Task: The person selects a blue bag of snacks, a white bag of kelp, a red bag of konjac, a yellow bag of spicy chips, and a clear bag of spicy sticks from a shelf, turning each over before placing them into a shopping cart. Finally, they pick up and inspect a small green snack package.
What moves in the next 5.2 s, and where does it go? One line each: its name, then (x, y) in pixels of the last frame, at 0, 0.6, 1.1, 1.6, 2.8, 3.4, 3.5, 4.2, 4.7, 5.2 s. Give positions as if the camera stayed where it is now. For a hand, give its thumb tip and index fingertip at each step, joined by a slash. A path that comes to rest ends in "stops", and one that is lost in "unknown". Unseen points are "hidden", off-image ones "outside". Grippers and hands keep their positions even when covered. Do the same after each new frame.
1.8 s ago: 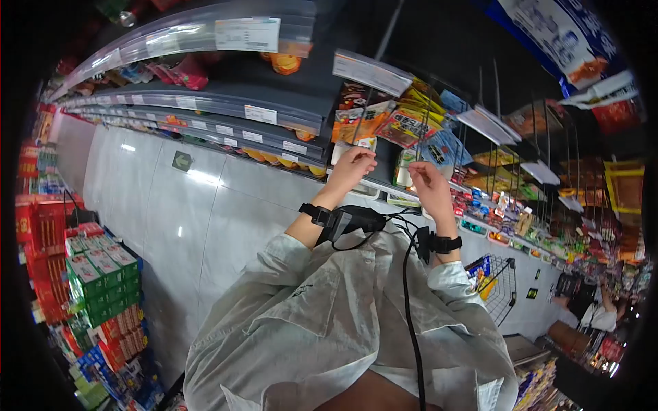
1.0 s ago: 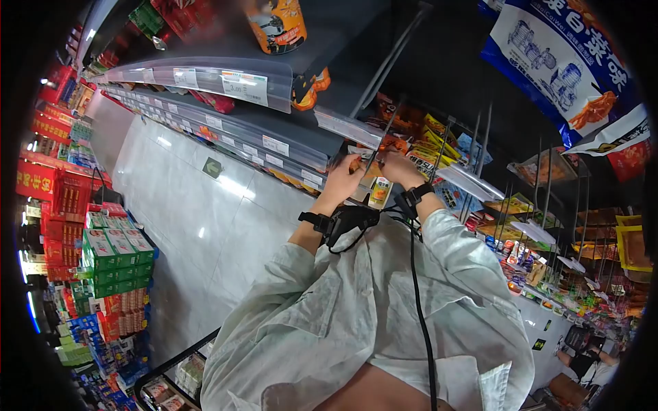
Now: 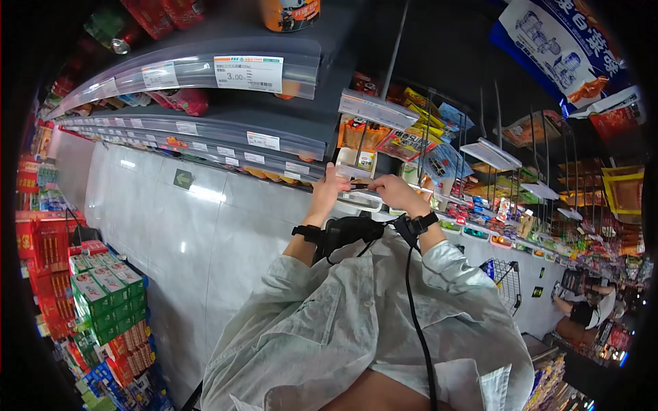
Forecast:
orange and black snack packet: (359, 186) (382, 231) (412, 247) (462, 293) (493, 298) stops
left hand: (328, 164)/(345, 181) (377, 208)/(375, 216) (418, 241)/(409, 244) (479, 307)/(479, 299) (439, 241)/(438, 236) (405, 200)/(405, 198) (405, 199)/(405, 197) (420, 136)/(414, 122) (415, 138)/(410, 125) (411, 149)/(405, 142)
right hand: (377, 188)/(371, 188) (394, 228)/(394, 227) (428, 262)/(426, 259) (487, 320)/(485, 315) (476, 267)/(477, 260) (446, 236)/(447, 229) (445, 232)/(446, 226) (425, 146)/(430, 133) (421, 149)/(433, 136) (422, 154)/(425, 142)

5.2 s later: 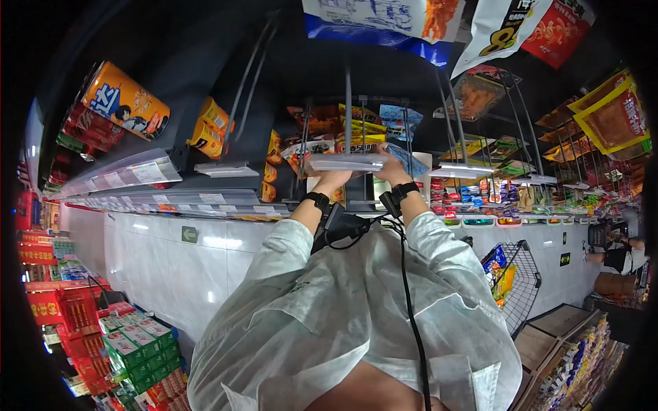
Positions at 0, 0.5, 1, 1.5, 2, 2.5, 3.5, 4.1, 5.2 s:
red, yellow and black snack packet: (359, 167) (365, 181) (376, 197) (381, 210) (400, 250) (445, 282) (478, 319) stops
left hand: (355, 164)/(350, 158) (344, 175)/(347, 185) (340, 190)/(352, 198) (356, 219)/(360, 229) (390, 254)/(389, 261) (475, 308)/(475, 304) (450, 333)/(450, 328) (425, 334)/(428, 331) (478, 312)/(476, 309)
right hand: (368, 164)/(370, 152) (366, 172)/(380, 190) (368, 195)/(378, 196) (374, 194)/(383, 197) (397, 253)/(398, 251) (477, 305)/(474, 301) (483, 326)/(484, 322) (432, 330)/(433, 321) (473, 316)/(473, 313)

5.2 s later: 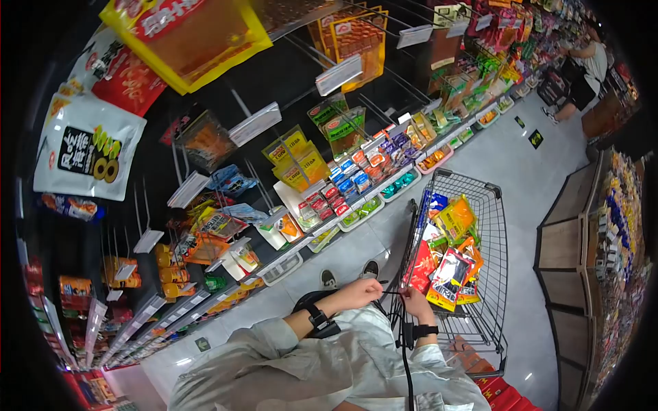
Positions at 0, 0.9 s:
left hand: (379, 295)/(380, 292) (353, 285)/(358, 282)

